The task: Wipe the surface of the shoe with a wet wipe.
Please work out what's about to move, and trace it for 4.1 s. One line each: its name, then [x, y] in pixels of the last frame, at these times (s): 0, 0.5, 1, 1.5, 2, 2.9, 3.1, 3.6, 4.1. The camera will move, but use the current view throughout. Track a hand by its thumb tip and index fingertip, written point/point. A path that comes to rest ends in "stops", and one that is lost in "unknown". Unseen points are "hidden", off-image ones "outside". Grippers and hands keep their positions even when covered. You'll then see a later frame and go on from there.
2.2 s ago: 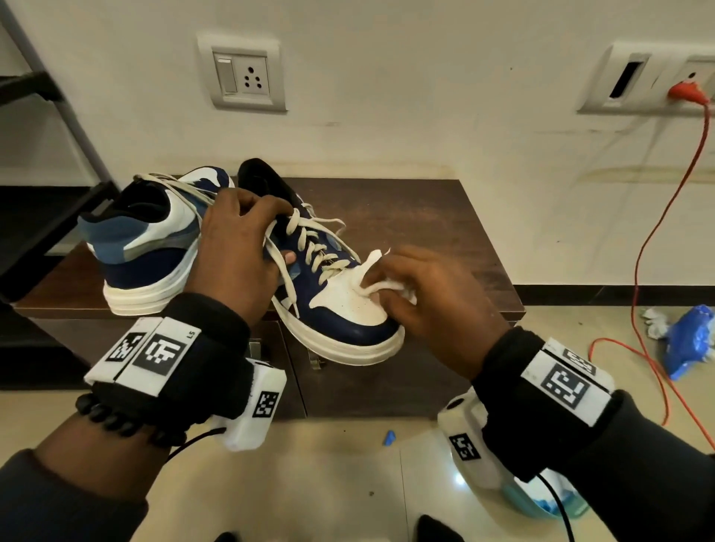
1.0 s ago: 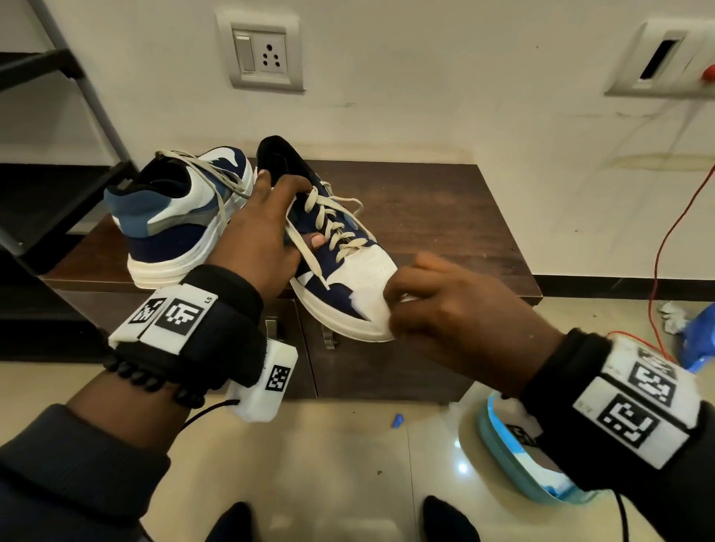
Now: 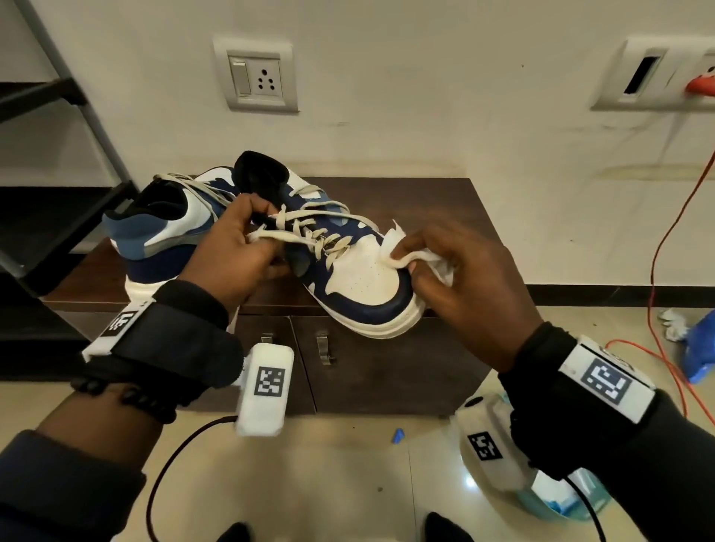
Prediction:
blue and white sneaker: [324, 244] [301, 251] [295, 260] [299, 259] [303, 260] [309, 252] [299, 266] [307, 267] [308, 288]
white wet wipe: [409, 255] [358, 279] [332, 258] [328, 256] [329, 260] [359, 238] [315, 293] [303, 284] [283, 296]
left hand: [291, 245]/[289, 219] [274, 233]/[250, 192] [266, 230]/[254, 231] [302, 230]/[267, 240] [310, 239]/[271, 240] [298, 233]/[292, 237] [230, 176]/[266, 193] [269, 211]/[253, 232] [235, 185]/[268, 220]
right hand: [415, 264]/[401, 255] [368, 288]/[345, 280] [348, 269]/[323, 261] [346, 274]/[324, 269] [350, 274]/[331, 268] [369, 246]/[352, 238] [332, 301]/[309, 298] [334, 294]/[312, 287] [320, 298]/[300, 282]

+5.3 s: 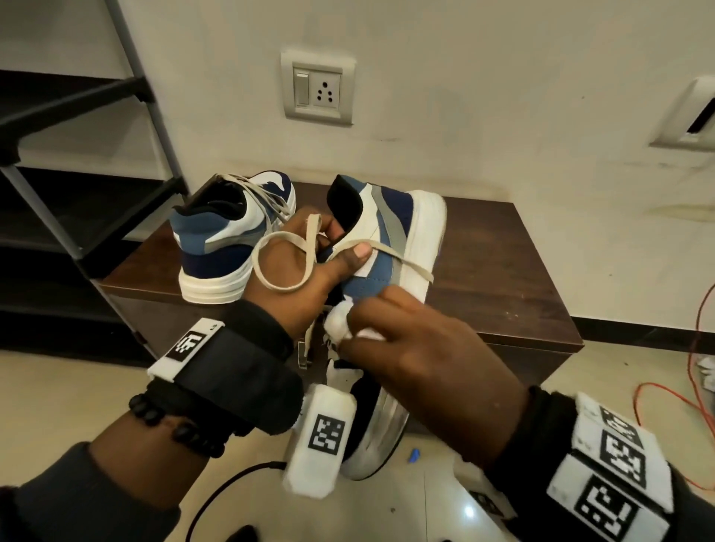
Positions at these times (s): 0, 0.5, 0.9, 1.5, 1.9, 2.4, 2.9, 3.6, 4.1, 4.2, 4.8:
blue and white sneaker: [378, 300] [376, 313] [368, 309] [366, 314] [369, 314] [366, 325] [377, 284] [371, 304] [381, 307] stops
white wet wipe: [343, 323] [383, 273] [354, 280] [349, 291] [415, 245] [389, 244] [401, 241] [395, 246] [394, 235] [362, 241] [381, 221]
left hand: [365, 240]/[342, 238] [343, 220]/[336, 227] [320, 208]/[332, 230] [298, 199]/[336, 242] [370, 249]/[344, 256] [377, 290]/[345, 251] [360, 242]/[334, 235] [349, 282]/[345, 238] [355, 276]/[352, 243] [359, 276]/[350, 250] [353, 270]/[343, 251]
right hand: [370, 361]/[352, 339] [393, 300]/[382, 280] [378, 310]/[367, 286] [385, 306]/[371, 284] [434, 255]/[424, 238] [412, 286]/[402, 249] [420, 255]/[405, 214] [396, 259]/[387, 232] [406, 247]/[394, 225] [373, 278]/[360, 253] [403, 246]/[397, 227]

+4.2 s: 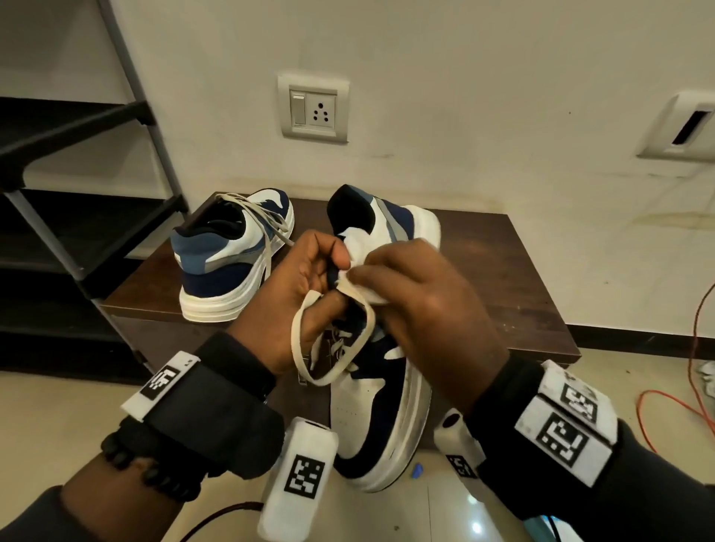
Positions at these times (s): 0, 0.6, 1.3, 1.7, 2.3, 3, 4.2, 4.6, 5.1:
blue and white sneaker: [378, 330] [378, 326] [356, 324] [362, 325] [364, 328] [359, 327] [365, 188] [332, 190] [348, 224]
white wet wipe: [359, 259] [376, 239] [356, 274] [385, 234] [401, 200] [377, 268] [443, 113] [389, 159] [408, 169]
left hand: [356, 293]/[347, 268] [350, 287]/[340, 269] [335, 256]/[330, 249] [352, 267]/[367, 257] [360, 285]/[371, 259] [345, 281]/[352, 248] [354, 260]/[354, 214] [343, 226]/[317, 173] [367, 261]/[356, 206]
right hand: [370, 296]/[357, 271] [399, 262]/[392, 244] [380, 299]/[366, 279] [412, 254]/[406, 230] [423, 227]/[420, 205] [378, 318]/[371, 293] [479, 158]/[476, 129] [391, 218]/[384, 187] [425, 207]/[414, 173]

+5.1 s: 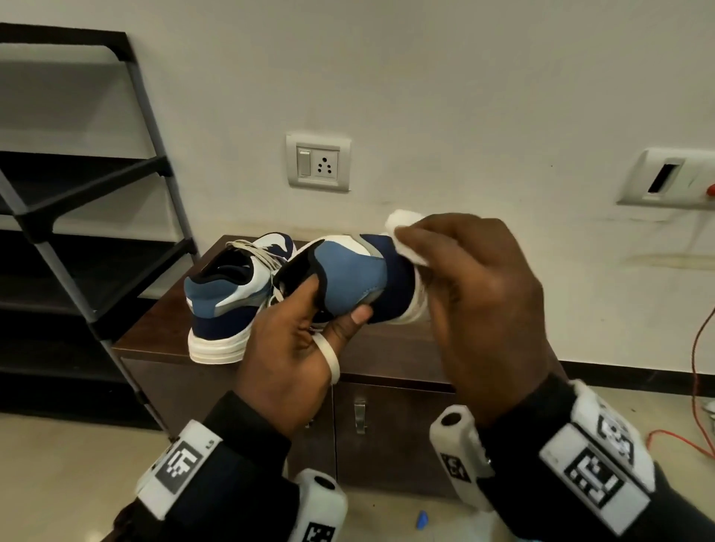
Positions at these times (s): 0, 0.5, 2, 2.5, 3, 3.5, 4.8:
blue and white sneaker: [352, 279] [339, 291] [331, 311] [322, 308] [332, 314] stops
white wet wipe: [404, 231] [383, 312] [377, 304] [363, 315] [374, 296] [367, 302] [359, 309]
left hand: [369, 313]/[359, 264] [387, 352]/[367, 334] [361, 412]/[346, 368] [363, 359]/[341, 376] [360, 364]/[332, 380] [364, 378]/[344, 373] [355, 358]/[360, 350]
right hand: [420, 264]/[409, 234] [384, 333]/[378, 301] [384, 348]/[377, 319] [371, 365]/[361, 334] [377, 336]/[368, 312] [379, 334]/[372, 310] [377, 336]/[370, 317]

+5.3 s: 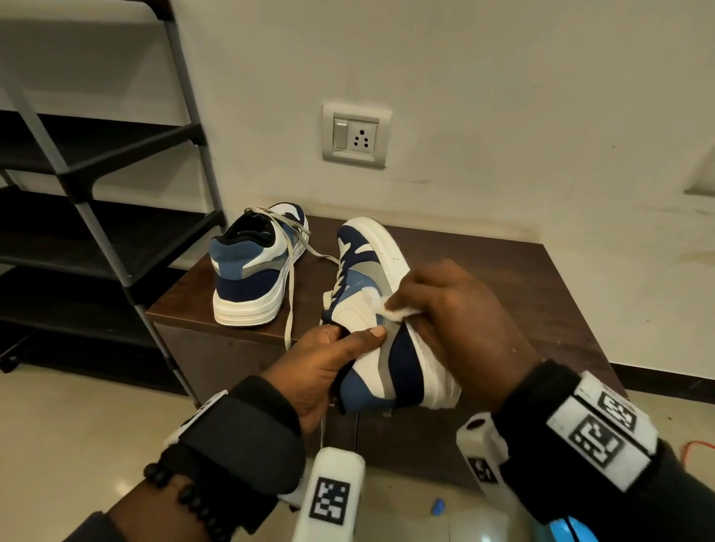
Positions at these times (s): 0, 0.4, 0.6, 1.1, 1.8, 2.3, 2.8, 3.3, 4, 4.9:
blue and white sneaker: [385, 313] [384, 330] [383, 329] [385, 328] [396, 331] [397, 335] [391, 335] [397, 334] [387, 327] [368, 320]
white wet wipe: [389, 307] [392, 288] [390, 293] [419, 281] [372, 285] [423, 263] [373, 287] [397, 281] [410, 278] [372, 328]
left hand: [384, 343]/[386, 335] [368, 336]/[372, 330] [370, 334]/[362, 317] [373, 331]/[358, 316] [380, 345]/[384, 304] [388, 355]/[381, 332] [378, 347]/[377, 326] [389, 354]/[381, 333] [378, 334]/[381, 310] [355, 311]/[353, 291]
right hand: [403, 329]/[389, 314] [406, 310]/[392, 296] [412, 321]/[399, 303] [435, 299]/[424, 284] [402, 311]/[383, 292] [438, 285]/[426, 267] [383, 322]/[368, 299] [411, 305]/[397, 284] [424, 304]/[417, 281] [384, 356]/[376, 327]

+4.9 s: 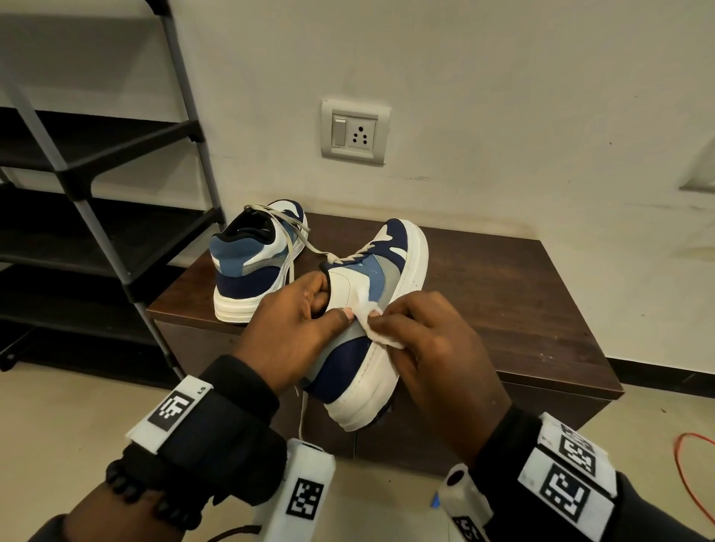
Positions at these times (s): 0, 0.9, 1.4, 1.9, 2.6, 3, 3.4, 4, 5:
white wet wipe: [373, 323] [418, 259] [404, 274] [375, 297] [354, 326] [380, 312] [383, 291] [366, 312] [378, 273]
left hand: [357, 307]/[354, 287] [349, 303]/[346, 295] [347, 301]/[343, 297] [338, 300]/[342, 281] [336, 299]/[338, 298] [345, 295]/[334, 310] [343, 295]/[336, 301] [345, 296]/[335, 303] [346, 296]/[325, 315]
right hand: [385, 351]/[377, 322] [428, 274]/[418, 257] [417, 306]/[407, 284] [392, 324]/[379, 299] [375, 362]/[361, 333] [388, 339]/[380, 309] [404, 320]/[386, 294] [388, 337]/[375, 310] [392, 309]/[380, 279]

